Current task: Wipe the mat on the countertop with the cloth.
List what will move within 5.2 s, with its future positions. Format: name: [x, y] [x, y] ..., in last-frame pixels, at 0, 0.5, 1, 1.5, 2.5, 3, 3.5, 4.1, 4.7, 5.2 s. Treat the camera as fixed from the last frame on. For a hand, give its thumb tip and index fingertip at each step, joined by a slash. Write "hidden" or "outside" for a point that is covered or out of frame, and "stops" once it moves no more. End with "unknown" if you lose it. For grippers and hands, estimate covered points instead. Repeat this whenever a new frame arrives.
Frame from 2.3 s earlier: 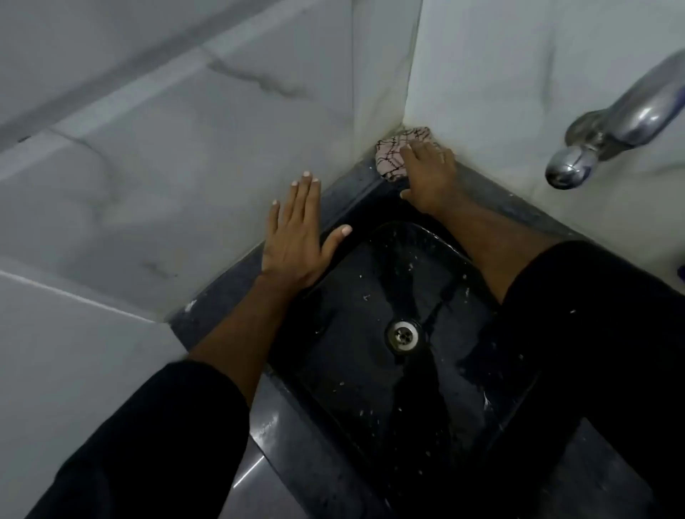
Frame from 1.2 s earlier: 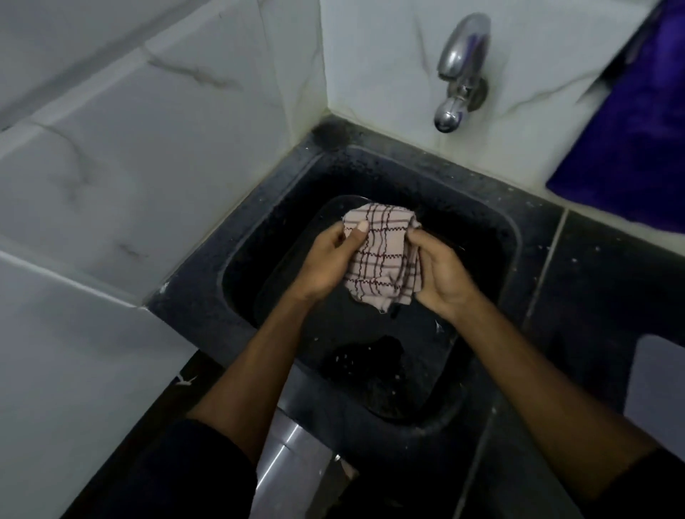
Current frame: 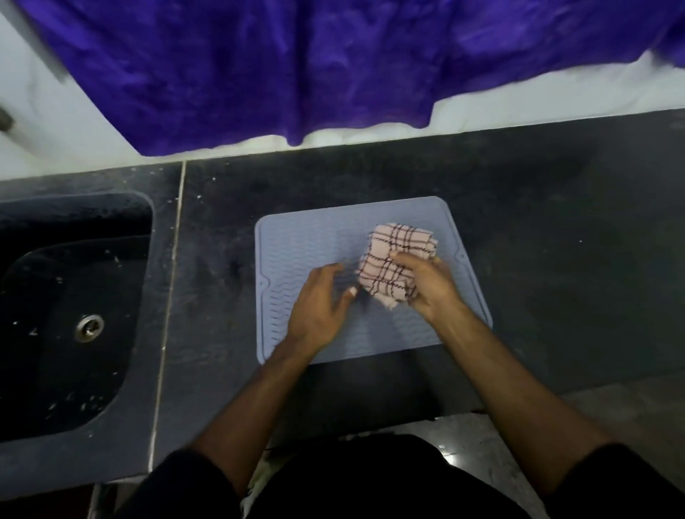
pink checkered cloth: [394, 262] [445, 222] [419, 212] [419, 231] [382, 219] [377, 217] [385, 213] [398, 226] [379, 235] [365, 235]
left hand: [354, 287]/[343, 265] [362, 306]/[361, 244] [358, 308]/[365, 243] stops
right hand: [388, 261]/[390, 251] [442, 226]/[448, 206] [419, 214]/[419, 207] [420, 234]/[418, 224] [391, 220]/[384, 213] [383, 219]/[376, 210] [391, 219]/[385, 208] [403, 224]/[396, 217] [379, 233]/[374, 225] [363, 230]/[360, 224]

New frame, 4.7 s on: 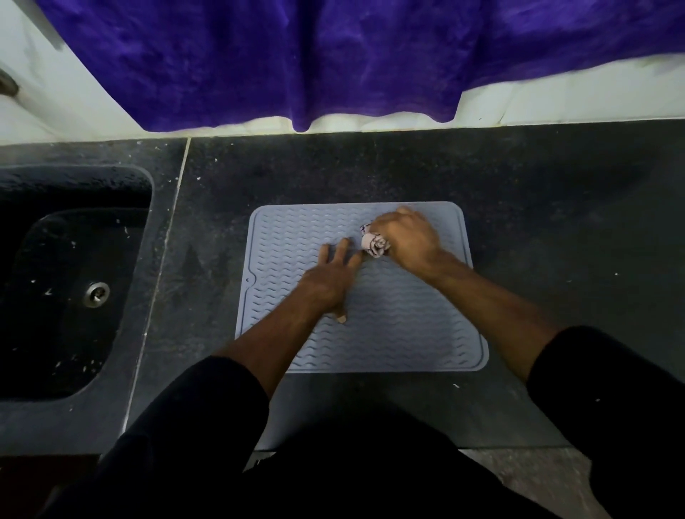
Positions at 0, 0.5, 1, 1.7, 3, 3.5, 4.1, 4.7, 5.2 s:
pink checkered cloth: [377, 242] [361, 240] [360, 226] [346, 228] [365, 221] [344, 224] [337, 227] [344, 218] [354, 223]
left hand: [337, 319]/[358, 249] [337, 320]/[357, 248] [337, 319]/[360, 250] [338, 320]/[358, 247] [339, 319]/[339, 247] stops
right hand: [376, 240]/[373, 229] [359, 234]/[358, 226] [361, 234]/[356, 225] [351, 234]/[348, 224] [368, 232]/[369, 220] [352, 229]/[350, 215] [345, 232]/[341, 215] [351, 224]/[353, 212] [362, 233]/[359, 211]

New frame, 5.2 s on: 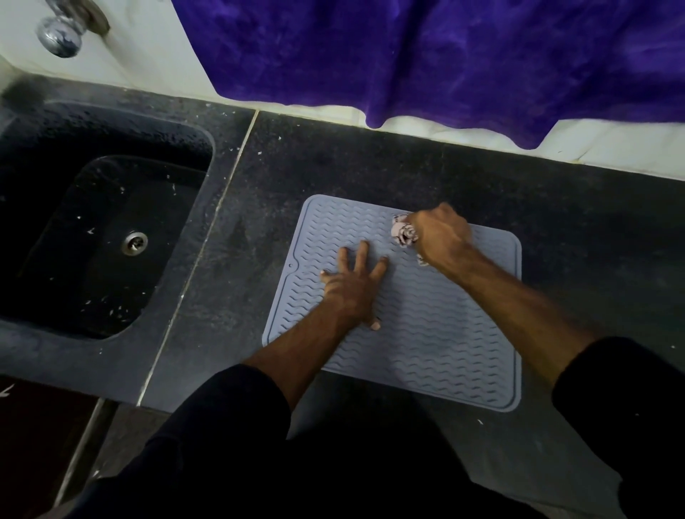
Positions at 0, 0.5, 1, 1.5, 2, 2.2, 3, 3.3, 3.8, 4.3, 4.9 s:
pink checkered cloth: [407, 233] [375, 229] [346, 226] [345, 229] [374, 233] [358, 221] [305, 225] [336, 231] [332, 219] [334, 217] [370, 226]
left hand: [374, 329]/[384, 255] [374, 329]/[385, 253] [376, 328]/[382, 254] [376, 329]/[383, 255] [344, 313]/[353, 240] [331, 318]/[344, 246] stops
right hand: [413, 245]/[414, 223] [382, 233]/[381, 216] [357, 230]/[353, 214] [350, 235]/[346, 216] [379, 243]/[379, 225] [363, 229]/[358, 206] [317, 227]/[305, 214] [344, 233]/[344, 225] [342, 221]/[342, 212] [342, 221]/[342, 209] [376, 238]/[377, 214]

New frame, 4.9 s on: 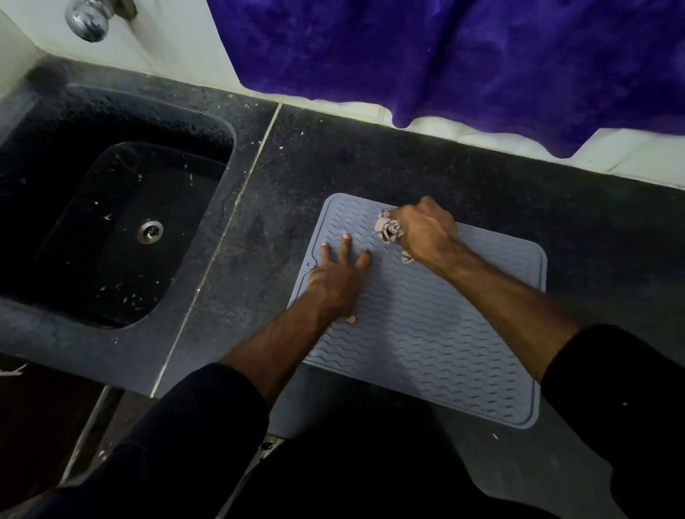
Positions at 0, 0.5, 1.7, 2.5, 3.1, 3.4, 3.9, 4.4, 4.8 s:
pink checkered cloth: [391, 229] [407, 232] [476, 254] [459, 274] [437, 275] [521, 291] [535, 294] [529, 303] [422, 273]
left hand: [347, 320]/[365, 248] [346, 319]/[365, 248] [349, 321]/[366, 249] [432, 363]/[464, 300] [428, 363]/[457, 301] [425, 361]/[457, 299] [425, 360]/[457, 299] [424, 360]/[455, 299] [430, 355]/[451, 296]
right hand: [397, 241]/[399, 216] [409, 245]/[411, 221] [477, 267]/[482, 241] [463, 280]/[461, 264] [445, 282]/[441, 264] [516, 288]/[525, 290] [536, 295]/[542, 292] [531, 305]/[539, 301] [429, 279]/[425, 265]

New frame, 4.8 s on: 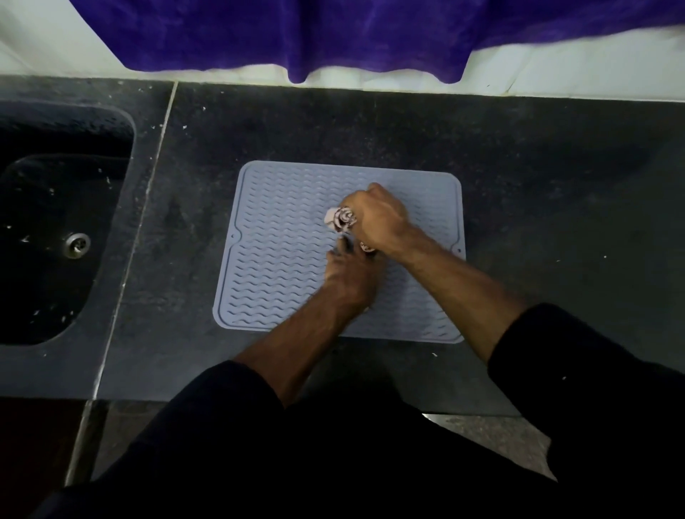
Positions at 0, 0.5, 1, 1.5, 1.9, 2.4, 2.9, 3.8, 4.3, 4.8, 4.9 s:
pink checkered cloth: [344, 222] [337, 212] [342, 206] [377, 213] [330, 197] [336, 201] [336, 212] [316, 204] [310, 212] [311, 215] [320, 212]
left hand: [363, 296]/[374, 237] [362, 299]/[378, 238] [363, 299]/[377, 240] [363, 306]/[377, 237] [315, 295]/[321, 231] [316, 296]/[321, 231] [316, 296]/[320, 230] [299, 296]/[298, 230] stops
right hand: [350, 226]/[345, 214] [342, 218]/[344, 214] [347, 210]/[349, 209] [384, 217]/[383, 208] [335, 200]/[334, 202] [342, 202]/[343, 202] [341, 214]/[342, 205] [320, 208]/[319, 202] [315, 213]/[316, 207] [316, 214]/[313, 202] [325, 215]/[324, 205]

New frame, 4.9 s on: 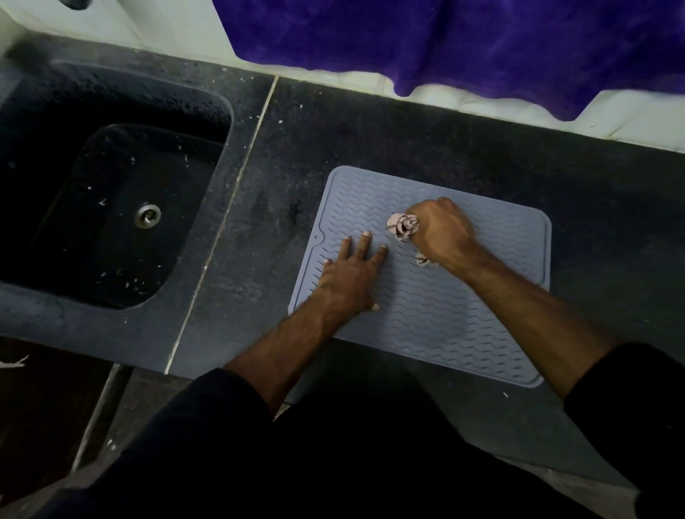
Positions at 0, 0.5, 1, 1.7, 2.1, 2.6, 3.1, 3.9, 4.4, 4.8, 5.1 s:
pink checkered cloth: [405, 228] [347, 218] [341, 214] [343, 211] [363, 235] [355, 234] [367, 236] [434, 254] [438, 254] [416, 234] [462, 248]
left hand: [372, 307]/[382, 241] [374, 308]/[381, 240] [375, 309]/[381, 240] [374, 307]/[365, 240] stops
right hand: [411, 232]/[410, 221] [356, 223]/[353, 208] [345, 217]/[343, 208] [346, 216]/[338, 204] [366, 237]/[362, 222] [359, 238]/[359, 225] [372, 237]/[370, 227] [442, 258]/[438, 251] [445, 264]/[442, 245] [422, 241]/[421, 229] [463, 254]/[470, 245]

